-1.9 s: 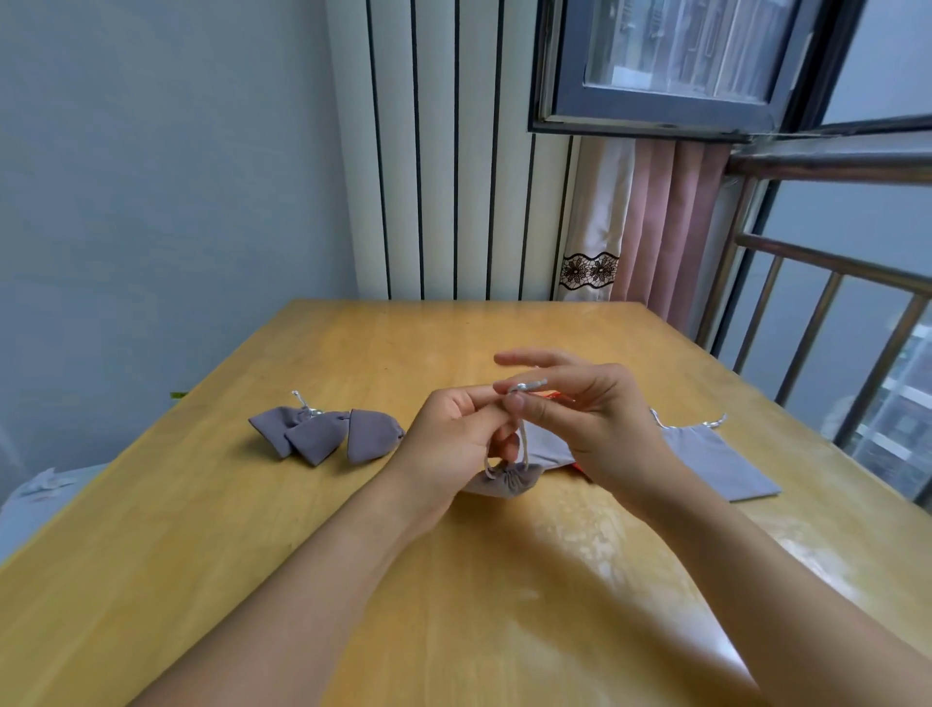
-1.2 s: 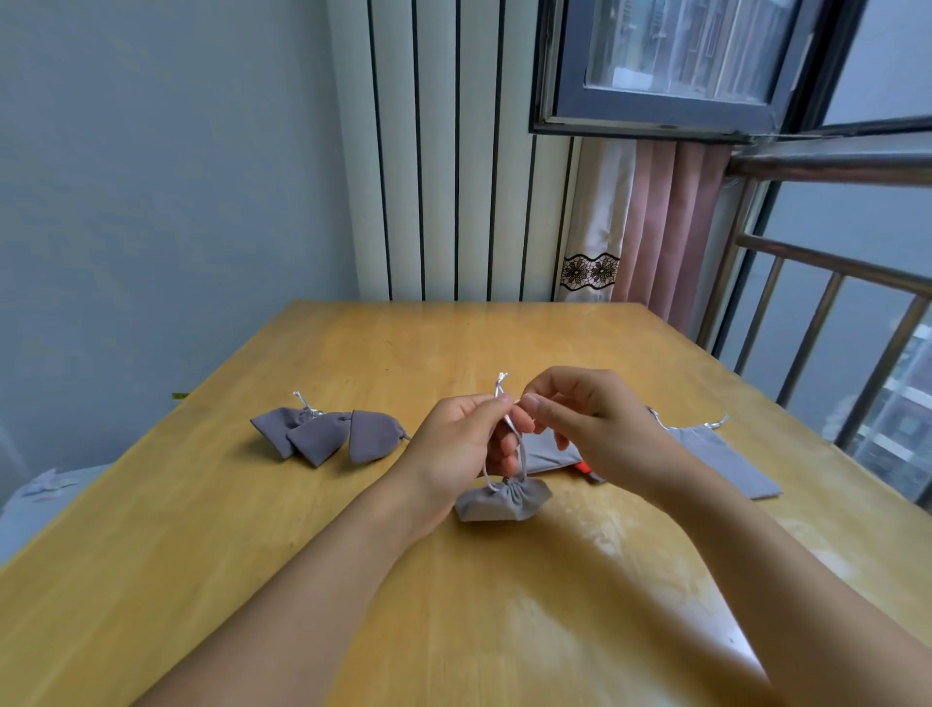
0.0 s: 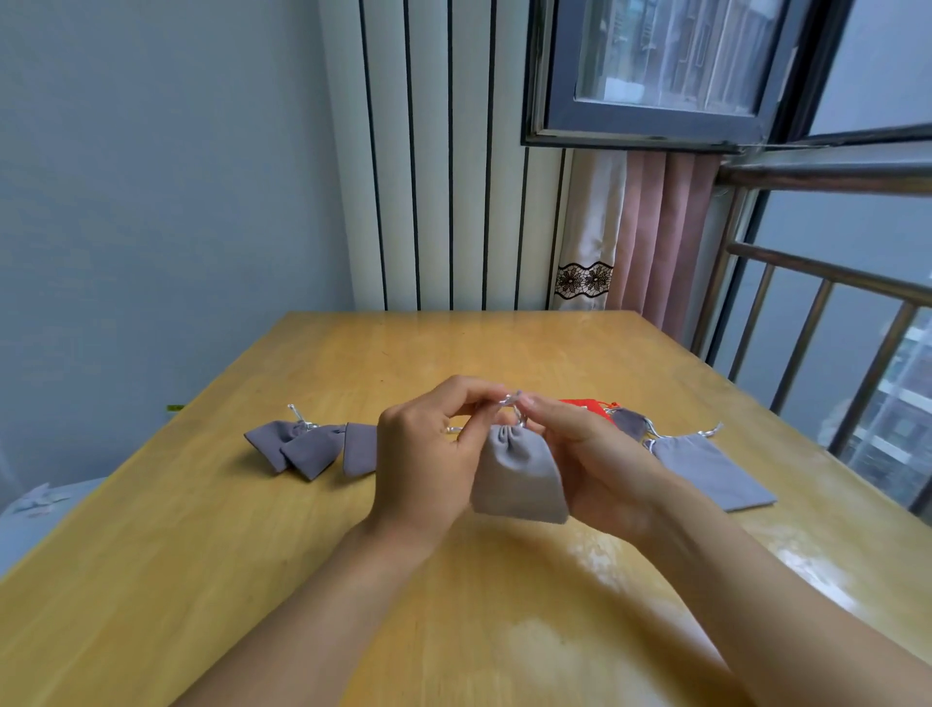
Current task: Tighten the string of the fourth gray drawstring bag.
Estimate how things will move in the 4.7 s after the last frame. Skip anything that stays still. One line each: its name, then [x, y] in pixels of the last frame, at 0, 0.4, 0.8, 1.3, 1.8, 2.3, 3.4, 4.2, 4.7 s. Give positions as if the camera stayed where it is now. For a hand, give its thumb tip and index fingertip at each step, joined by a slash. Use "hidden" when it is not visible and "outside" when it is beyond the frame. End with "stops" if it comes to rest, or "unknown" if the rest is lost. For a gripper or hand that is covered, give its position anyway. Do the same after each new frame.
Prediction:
light gray drawstring bag: [517, 475] [512, 464] [493, 470] [489, 505] [503, 436] [508, 440] [502, 466] [523, 499] [512, 481]
left hand: [497, 398]/[502, 389] [483, 391]/[489, 379] [480, 403]/[485, 391] [476, 398]/[481, 384] [425, 374]/[450, 388] [446, 376]/[458, 418] [503, 421]/[516, 440] [511, 447]/[525, 453] [498, 424]/[506, 410]
right hand: [510, 403]/[491, 413] [542, 378]/[538, 403] [504, 418]/[500, 408] [504, 444]/[507, 447] [557, 366]/[568, 395] [533, 393]/[555, 420] [513, 427]/[526, 458] [513, 453]/[522, 451] [524, 422]/[525, 423]

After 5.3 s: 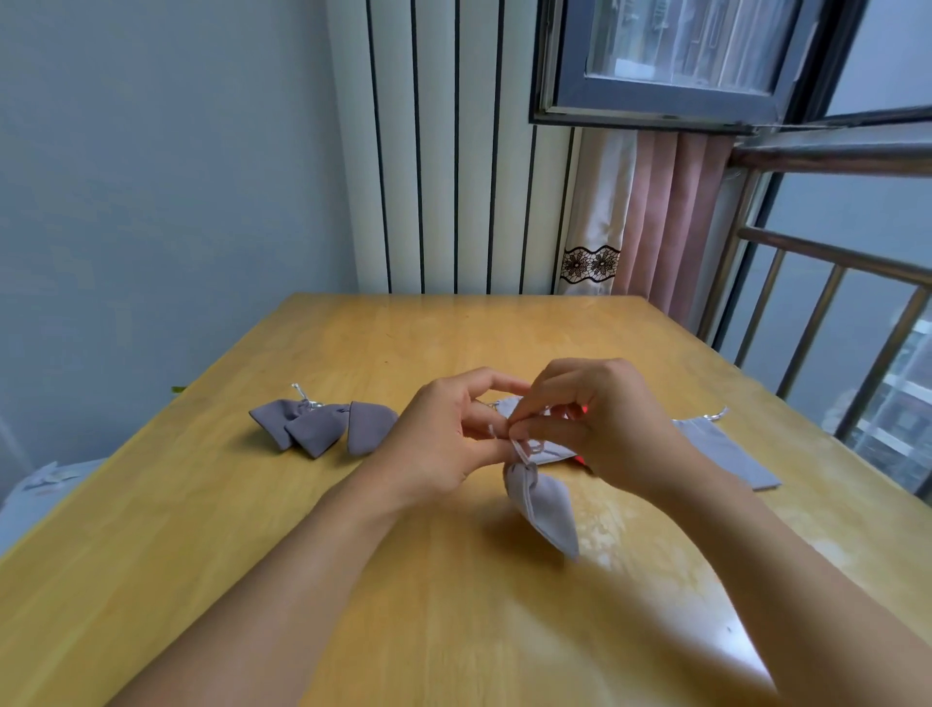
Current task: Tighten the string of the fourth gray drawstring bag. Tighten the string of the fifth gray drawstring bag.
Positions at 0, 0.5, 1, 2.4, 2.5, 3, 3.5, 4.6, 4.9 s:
light gray drawstring bag: [543, 506] [555, 461] [514, 458] [528, 473] [523, 473] [526, 414] [511, 433] [390, 396] [376, 401]
left hand: [529, 450]/[531, 392] [532, 401]/[533, 389] [503, 398]/[514, 388] [518, 413]/[532, 416] [520, 407]/[529, 408] [489, 367]/[498, 374] [483, 373]/[490, 363] [375, 391]/[369, 366] [400, 386]/[398, 351]
right hand: [514, 430]/[509, 425] [525, 407]/[526, 418] [509, 413]/[506, 415] [519, 401]/[522, 416] [520, 399]/[519, 415] [542, 367]/[540, 393] [528, 385]/[514, 384] [592, 428]/[596, 404] [637, 409]/[639, 383]

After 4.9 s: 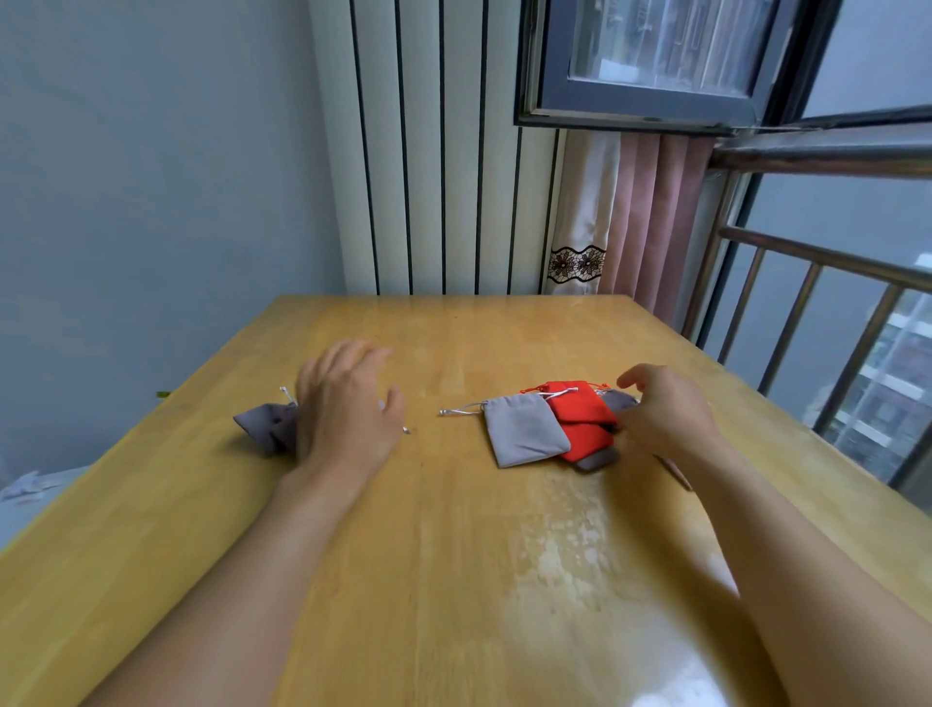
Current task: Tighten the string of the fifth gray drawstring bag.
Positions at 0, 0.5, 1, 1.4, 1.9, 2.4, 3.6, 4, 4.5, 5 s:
light gray drawstring bag: [362, 405] [337, 415] stops
small dark gray drawstring bag: [619, 402] [610, 405] [497, 391] [483, 412] [485, 398] [471, 404] [465, 476] [498, 480] [473, 451] [478, 466]
left hand: [388, 388]/[386, 353] [495, 447]/[492, 410] [500, 386]/[478, 362] [456, 369]/[481, 398] [401, 338]/[418, 388] [448, 349]/[470, 351] [524, 410]/[511, 449] [499, 395]/[520, 413] [489, 396]/[491, 389] [500, 415]/[504, 409]
right hand: [623, 406]/[624, 381] [619, 402]/[631, 419] [524, 370]/[529, 369] [519, 385]/[514, 384] [550, 362]/[540, 364] [540, 377]/[524, 351] [511, 390]/[501, 397] [514, 394]/[509, 392] [506, 424]/[500, 401] [484, 438]/[482, 424]

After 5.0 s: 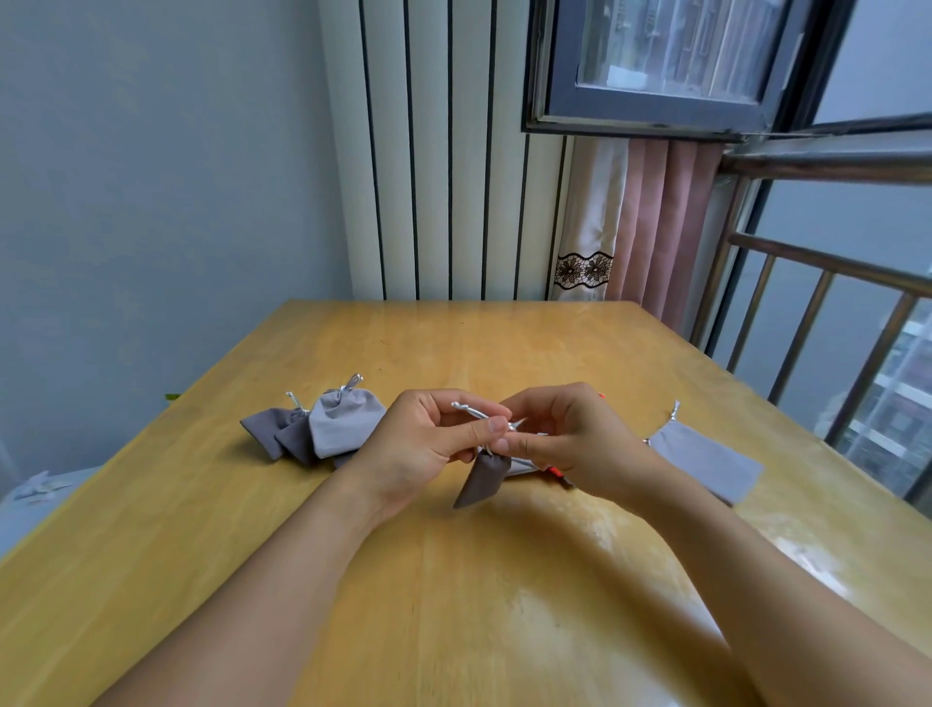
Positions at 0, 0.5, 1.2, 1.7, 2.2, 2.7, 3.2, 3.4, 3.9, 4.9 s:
small dark gray drawstring bag: [482, 478] [487, 478] [499, 458] [510, 423] [515, 454] [521, 462] [481, 458] [484, 464] [473, 469] [481, 457]
left hand: [505, 423]/[509, 416] [483, 422]/[496, 416] [499, 405]/[500, 386] [444, 347]/[453, 393] [484, 402]/[460, 406] [492, 439]/[492, 460] [491, 399]/[509, 424] [490, 399]/[508, 424] [493, 417]/[513, 434] [482, 409]/[478, 388]
right hand: [490, 445]/[487, 431] [487, 445]/[482, 420] [512, 403]/[510, 424] [553, 355]/[559, 370] [524, 380]/[543, 401] [498, 436]/[518, 450] [506, 437]/[523, 456] [506, 426]/[516, 442] [504, 425]/[507, 415] [521, 422]/[514, 426]

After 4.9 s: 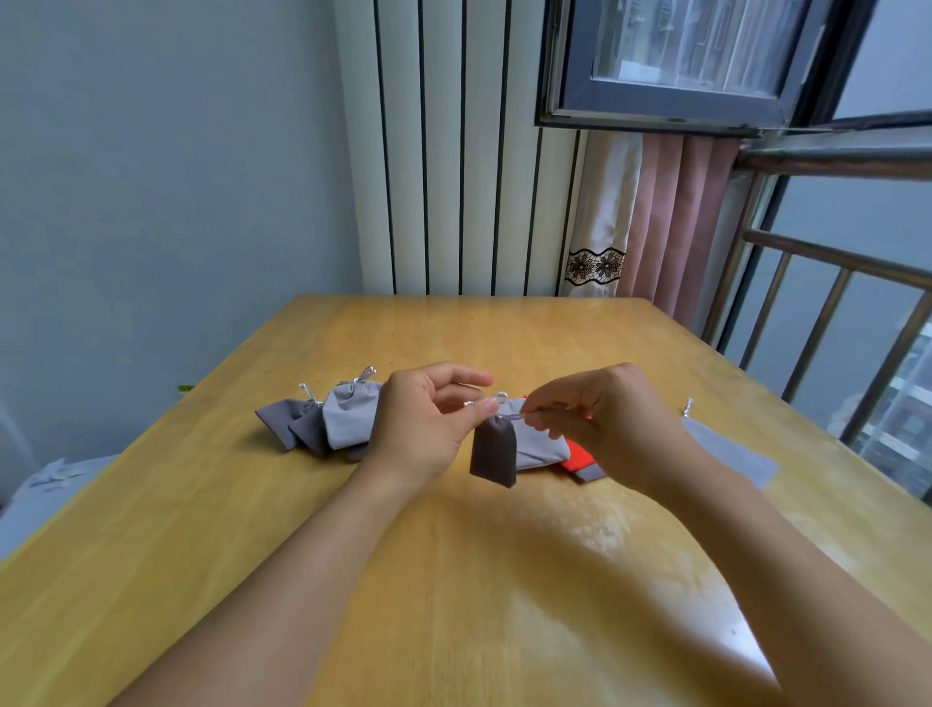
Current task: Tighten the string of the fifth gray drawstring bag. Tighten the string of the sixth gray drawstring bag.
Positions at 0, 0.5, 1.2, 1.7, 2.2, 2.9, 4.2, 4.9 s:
small dark gray drawstring bag: [494, 450] [534, 472] [524, 448] [536, 439] [539, 455] [528, 443] [513, 411] [419, 401]
left hand: [495, 403]/[491, 382] [534, 425]/[526, 389] [518, 394]/[523, 394] [520, 397]/[526, 386] [527, 416]/[533, 406] [525, 392]/[525, 392] [494, 375]/[500, 382] [369, 395]/[358, 379]
right hand: [535, 417]/[528, 420] [532, 417]/[532, 414] [531, 412]/[524, 421] [531, 400]/[523, 424] [526, 395]/[533, 433] [531, 389]/[530, 401] [542, 378]/[544, 393] [574, 465]/[601, 429]

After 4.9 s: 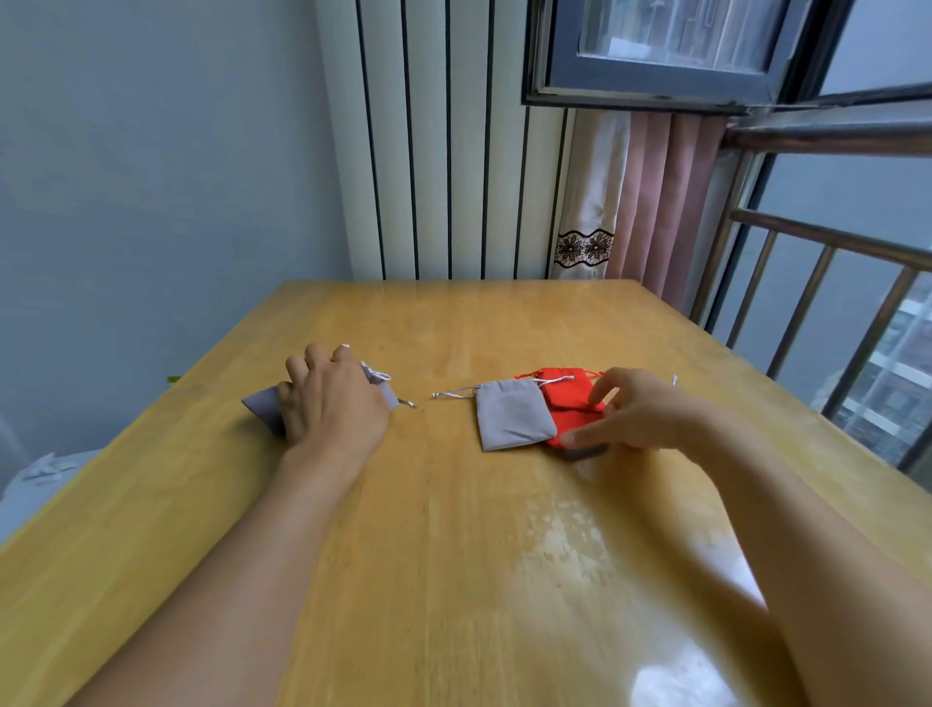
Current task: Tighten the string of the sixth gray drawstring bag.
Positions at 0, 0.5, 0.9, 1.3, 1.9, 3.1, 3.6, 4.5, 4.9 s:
small dark gray drawstring bag: [409, 382] [353, 377] stops
small dark gray drawstring bag: [585, 449] [609, 386] [572, 338] [515, 413] [528, 400] [494, 405] [477, 437] [508, 466] [516, 432]
left hand: [360, 378]/[348, 364] [540, 467]/[531, 427] [534, 372]/[543, 389] [502, 405]/[509, 398] [485, 384]/[494, 398] [480, 348]/[491, 345] [488, 357]/[503, 373] [515, 381]/[525, 419] [495, 366]/[509, 378]
right hand: [563, 442]/[589, 407] [614, 396]/[609, 348] [594, 334]/[608, 300] [510, 372]/[510, 370] [549, 347]/[538, 353] [539, 339]/[520, 353] [525, 351]/[512, 363] [521, 374]/[511, 381] [516, 382]/[525, 378]

